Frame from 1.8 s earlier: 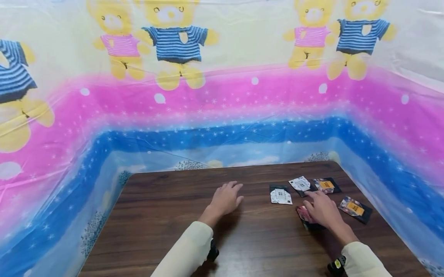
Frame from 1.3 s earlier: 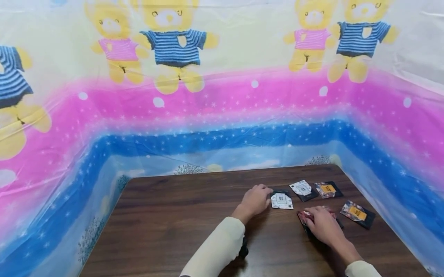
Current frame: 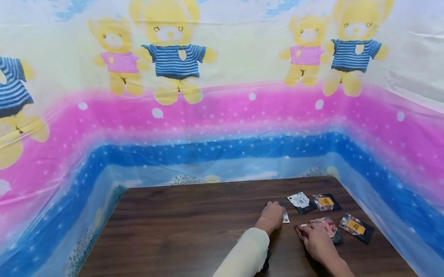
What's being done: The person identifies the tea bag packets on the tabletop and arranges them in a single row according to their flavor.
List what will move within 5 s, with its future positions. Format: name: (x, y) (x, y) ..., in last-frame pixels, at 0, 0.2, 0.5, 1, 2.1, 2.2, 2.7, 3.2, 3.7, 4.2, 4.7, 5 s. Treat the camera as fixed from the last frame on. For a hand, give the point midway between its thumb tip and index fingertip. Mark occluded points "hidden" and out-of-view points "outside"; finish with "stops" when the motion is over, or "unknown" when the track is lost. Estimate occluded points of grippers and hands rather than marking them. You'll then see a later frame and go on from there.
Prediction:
white and black tea packet: (281, 215) (280, 214) (279, 215) (268, 218) (244, 224) (241, 225) (228, 227) (215, 229) (199, 231) (188, 232) (172, 235) (161, 238)
left hand: (275, 211) (275, 211) (273, 212) (264, 214) (241, 222) (239, 223) (227, 225) (214, 228) (199, 229) (188, 230) (174, 233) (163, 236)

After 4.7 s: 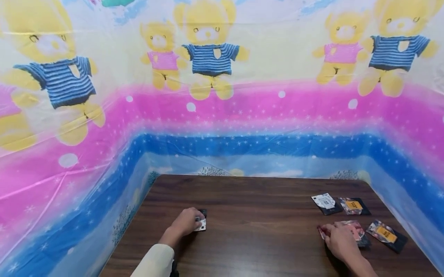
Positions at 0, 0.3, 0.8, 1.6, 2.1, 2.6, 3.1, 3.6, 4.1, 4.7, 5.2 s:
white and black tea packet: (198, 219) (189, 221) (185, 222) stops
white and black tea packet: (326, 203) (326, 203) (326, 203) (325, 203) (325, 203) (324, 204) (324, 205) (322, 206) (317, 209) (310, 211) (305, 213)
left hand: (200, 218) (190, 219) (187, 221) stops
right hand: (315, 228) (314, 227) (314, 228) (315, 196) (310, 197) (310, 200) (310, 201) (308, 203) (303, 204) (296, 207) (292, 209)

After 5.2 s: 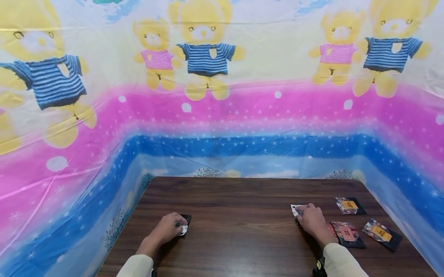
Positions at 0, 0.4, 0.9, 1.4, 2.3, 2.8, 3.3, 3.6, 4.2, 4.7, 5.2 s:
white and black tea packet: (302, 214) (299, 215) (295, 217) (291, 218) (278, 221) (270, 221) (261, 223) (254, 223) (241, 224) (229, 226) (218, 227)
right hand: (289, 209) (286, 210) (282, 212) (278, 213) (266, 215) (258, 216) (250, 217) (244, 218) (231, 219) (219, 220) (209, 220)

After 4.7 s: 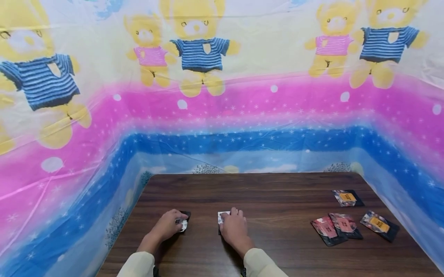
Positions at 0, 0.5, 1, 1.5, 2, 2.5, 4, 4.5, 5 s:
white and black tea packet: (228, 222) (217, 223) (211, 223) stops
right hand: (218, 216) (208, 216) (201, 216) (201, 217) (216, 210) (244, 212) (313, 224) stops

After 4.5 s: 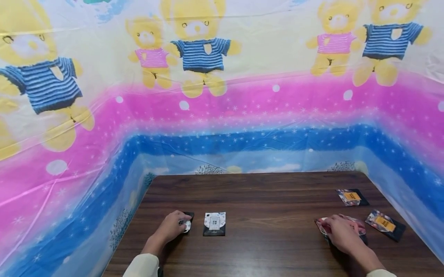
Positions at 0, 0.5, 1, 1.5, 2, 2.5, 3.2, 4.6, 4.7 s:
red and black tea packet: (330, 230) (330, 230) (329, 229) (323, 227) (317, 226) (307, 225) (299, 224) (279, 223) (276, 223)
right hand: (315, 224) (314, 223) (313, 222) (306, 219) (301, 219) (293, 219) (284, 217) (266, 217) (264, 217)

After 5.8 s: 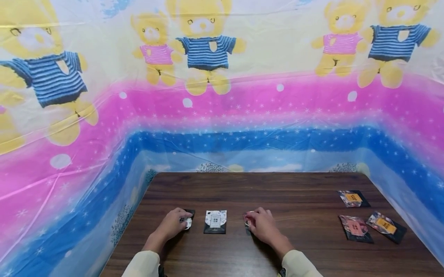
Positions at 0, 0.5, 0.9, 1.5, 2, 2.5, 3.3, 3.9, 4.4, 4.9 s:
red and black tea packet: (255, 222) (247, 221) stops
right hand: (243, 216) (234, 214) (231, 213) (232, 212) (254, 209) (290, 208) (334, 217) (336, 220) (335, 219) (329, 219)

